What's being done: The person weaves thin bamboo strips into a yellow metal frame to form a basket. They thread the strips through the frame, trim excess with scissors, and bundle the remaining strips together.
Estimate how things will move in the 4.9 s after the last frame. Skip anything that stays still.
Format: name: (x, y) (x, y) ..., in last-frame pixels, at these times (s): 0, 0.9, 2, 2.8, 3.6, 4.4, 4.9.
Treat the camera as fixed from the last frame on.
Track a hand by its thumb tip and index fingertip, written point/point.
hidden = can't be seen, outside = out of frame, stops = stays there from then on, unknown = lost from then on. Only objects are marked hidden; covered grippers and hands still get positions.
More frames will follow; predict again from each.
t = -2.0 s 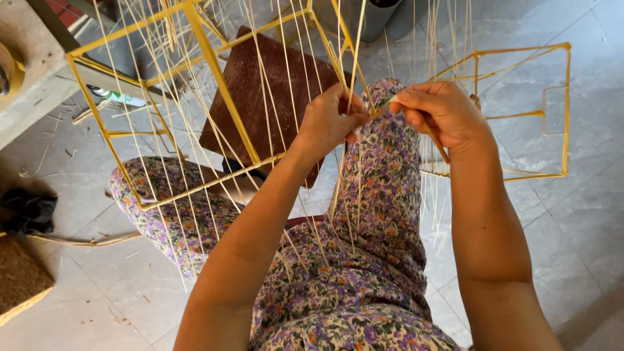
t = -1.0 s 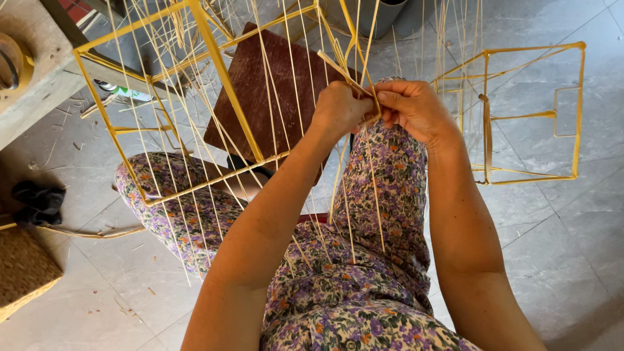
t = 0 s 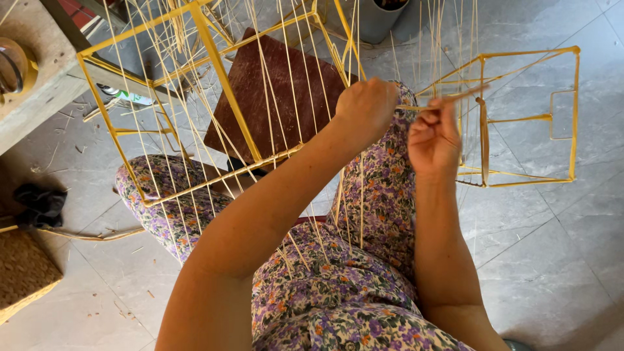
yellow metal basket frame: (229, 95) (231, 93) (241, 79) (262, 69) (292, 65) (309, 66) (287, 68)
metal scissors: (8, 70) (8, 70) (8, 70) (8, 70) (8, 70) outside outside
bunch of thin bamboo strips: (271, 122) (271, 119) (263, 111) (270, 101) (290, 99) (301, 89) (284, 104)
flat tan binding strip: (453, 98) hidden (416, 97) (432, 65) (463, 60) (440, 39) (460, 48)
left hand: (382, 105)/(383, 102) (383, 117)/(383, 89) (389, 112)/(393, 101) (408, 91)/(405, 84) (23, 82)/(17, 77) (12, 59)/(6, 64) outside
right hand: (451, 104)/(446, 103) (386, 117)/(384, 112) (453, 79)/(453, 85) (406, 101)/(401, 96) (424, 85)/(423, 88) (424, 76)/(421, 82) (430, 69)/(427, 74)

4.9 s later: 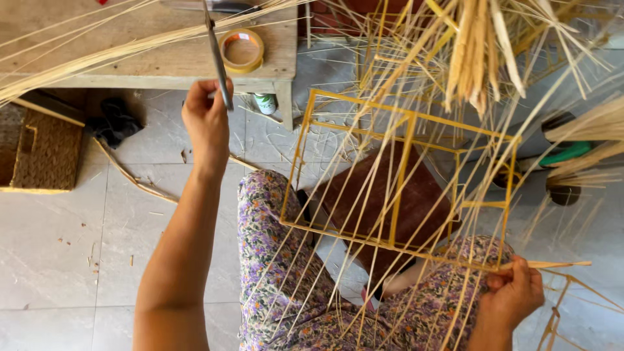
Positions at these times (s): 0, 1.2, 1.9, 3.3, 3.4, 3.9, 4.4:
yellow metal basket frame: (402, 178) (394, 183) (412, 201) (386, 184) (385, 183) (416, 207) (353, 129)
metal scissors: (216, 59) (497, 277) (487, 345) (499, 276) (499, 278) (522, 317) outside
bunch of thin bamboo strips: (380, 200) (380, 205) (429, 225) (395, 216) (396, 217) (400, 229) (387, 192)
flat tan binding strip: (556, 264) (541, 270) (559, 285) hidden hidden hidden hidden
left hand: (226, 81)/(225, 88) (453, 325)/(454, 307) (458, 277)/(469, 272) (264, 209)/(263, 196) (270, 212)/(272, 202) (289, 234)/(294, 229) (205, 223)/(204, 215)
right hand: (522, 261)/(516, 263) (456, 289)/(468, 257) (467, 342)/(480, 322) (475, 275)/(495, 267) (477, 278)/(496, 272) (500, 307)/(520, 298) outside

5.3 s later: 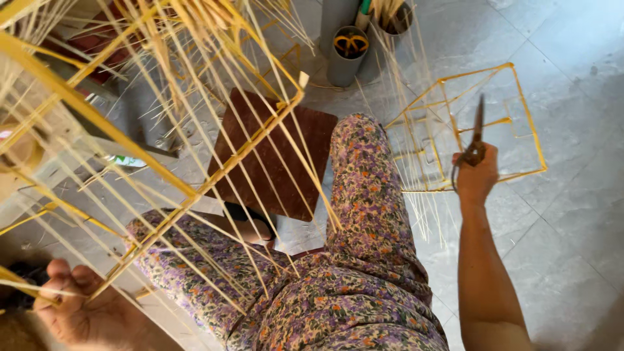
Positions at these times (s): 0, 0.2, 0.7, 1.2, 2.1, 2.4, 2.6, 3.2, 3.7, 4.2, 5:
yellow metal basket frame: (112, 127) (110, 111) (128, 122) (136, 126) (129, 124) (134, 130) (160, 127) (206, 111) (211, 103) (244, 130) (222, 142)
yellow metal basket frame: (466, 132) (466, 132) (478, 134) (482, 135) (490, 136) (476, 125) (468, 123) stops
metal scissors: (475, 146) (480, 143) (509, 142) (536, 155) (509, 136) (474, 118) (488, 122) (455, 128) (379, 132) (376, 154) (425, 126)
bunch of thin bamboo strips: (190, 132) (194, 141) (207, 144) (219, 153) (215, 148) (220, 153) (217, 157) (227, 155) (227, 158) (251, 164) (233, 166)
left hand: (65, 290)/(55, 290) (78, 287)/(71, 284) (81, 289)/(68, 282) (68, 298)/(64, 294) (66, 295)/(63, 290) (78, 298)/(67, 286) (90, 291)/(78, 280) (118, 250)/(111, 238) (56, 215)/(79, 199) (137, 206)/(145, 192) (121, 223)/(80, 213)
right hand: (462, 153)/(476, 146) (465, 149)/(477, 140) (492, 150)/(503, 142) (508, 155)/(528, 148) (494, 136)/(509, 130) (455, 122)/(472, 120) (467, 132)/(486, 128) (434, 122)/(452, 107) (353, 151)/(357, 120) (356, 169)/(358, 141) (398, 135)/(411, 114)

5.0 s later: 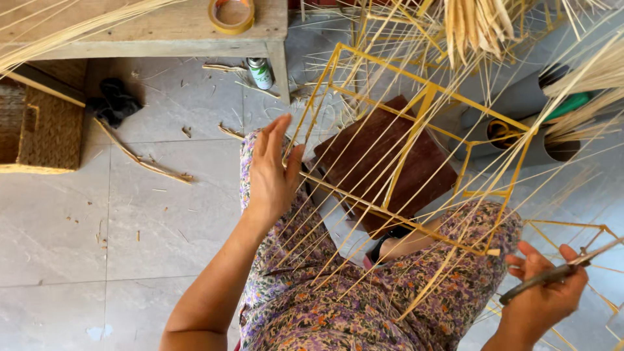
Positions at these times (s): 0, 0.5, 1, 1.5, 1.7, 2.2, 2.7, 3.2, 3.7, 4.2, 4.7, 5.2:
yellow metal basket frame: (409, 151) (412, 150) (408, 146) (404, 147) (406, 147) (398, 153) (404, 151) (402, 151) (398, 149) (397, 150) (387, 129) (380, 155)
metal scissors: (564, 270) (417, 209) (225, 57) outside outside (226, 11) stops
bunch of thin bamboo strips: (390, 171) (389, 165) (387, 164) (380, 158) (384, 160) (389, 169) (396, 169) (396, 162) (403, 135) (409, 124) (407, 128) (438, 135)
left hand: (297, 147)/(286, 120) (427, 232)/(421, 230) (230, 41)/(240, 43) outside outside (332, 122)/(331, 96) (341, 140)/(342, 147) (350, 141)/(348, 145) (396, 122)/(389, 106) (431, 104)/(425, 118) (438, 86)/(425, 101) (465, 164)/(452, 161)
right hand: (530, 256)/(558, 251) (390, 251)/(428, 202) (450, 245)/(451, 228) (452, 255)/(452, 240) (482, 253)/(483, 241) (501, 232)/(518, 223) (499, 226)/(519, 217) (482, 179)/(487, 165) (427, 123)/(435, 112) (416, 138)/(422, 119) (590, 209)/(586, 190) (552, 240)/(569, 213)

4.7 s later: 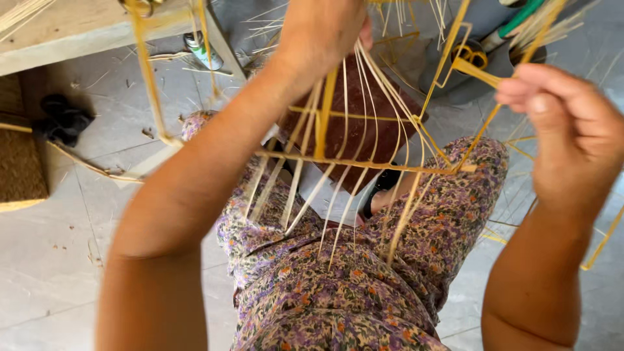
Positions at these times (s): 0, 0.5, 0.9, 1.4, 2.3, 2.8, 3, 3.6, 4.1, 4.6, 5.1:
yellow metal basket frame: (327, 68) (307, 103) (387, 113) (377, 106) (371, 88) (376, 93) (377, 94) (404, 114) (381, 105) (382, 104) (393, 100)
bunch of thin bamboo strips: (351, 63) (363, 59) (393, 74) (377, 88) (379, 88) (401, 105) (408, 107) (436, 126) (401, 111) (406, 115) (401, 103)
short dried fiber strip: (191, 118) (191, 118) (191, 118) (191, 118) (191, 118) (191, 118) (191, 118) (195, 148) (135, 130) (310, 186) (358, 139)
left hand: (364, 4)/(358, 26) (401, 80)/(390, 81) (434, 127)/(428, 126) (431, 128)/(415, 120) (438, 106)/(447, 67) (86, 83)/(96, 85) (175, 109)/(177, 112) (218, 124)/(215, 119) (93, 89)/(96, 92) (306, 150)/(309, 141) (445, 133)/(440, 126)
right hand: (535, 94)/(529, 75) (491, 131)/(501, 96) (460, 135)/(477, 106) (455, 131)/(468, 110) (465, 129)/(460, 121) (475, 136)/(468, 128) (474, 134)/(468, 125) (491, 147)/(488, 143) (470, 147)/(468, 135) (450, 136)/(456, 133) (454, 129)/(459, 122)

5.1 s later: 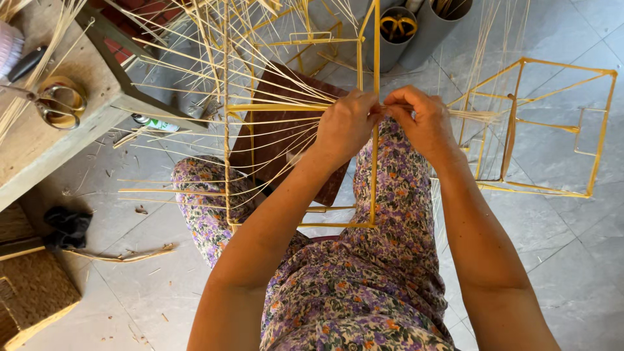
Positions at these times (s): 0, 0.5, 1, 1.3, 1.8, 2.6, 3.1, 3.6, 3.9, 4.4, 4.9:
bunch of thin bamboo strips: (317, 109) (316, 108) (316, 108) (316, 108) (316, 108) (316, 108) (334, 113) (328, 109) (326, 106) (336, 106) (337, 106)
short dried fiber strip: (304, 151) (341, 155) (390, 136) (400, 136) (396, 146) (411, 202) (424, 205) (373, 164) (340, 153) (348, 150) (347, 149)
left hand: (382, 114)/(375, 108) (382, 108)/(378, 103) (396, 125)/(391, 117) (400, 134)/(399, 125) (314, 136)/(310, 136) (401, 177)/(392, 119) (360, 134)/(374, 84) (359, 113)/(359, 104) (352, 126)/(357, 99) (358, 109)/(362, 98) (370, 114)/(370, 98)
right hand: (388, 107)/(390, 98) (390, 119)/(394, 111) (404, 123)/(407, 119) (408, 136)/(410, 134) (514, 128)/(503, 134) (408, 206)/(399, 211) (421, 205)/(420, 215) (357, 150)/(363, 150) (324, 132)/(336, 142) (418, 133)/(406, 127) (402, 92)/(396, 98)

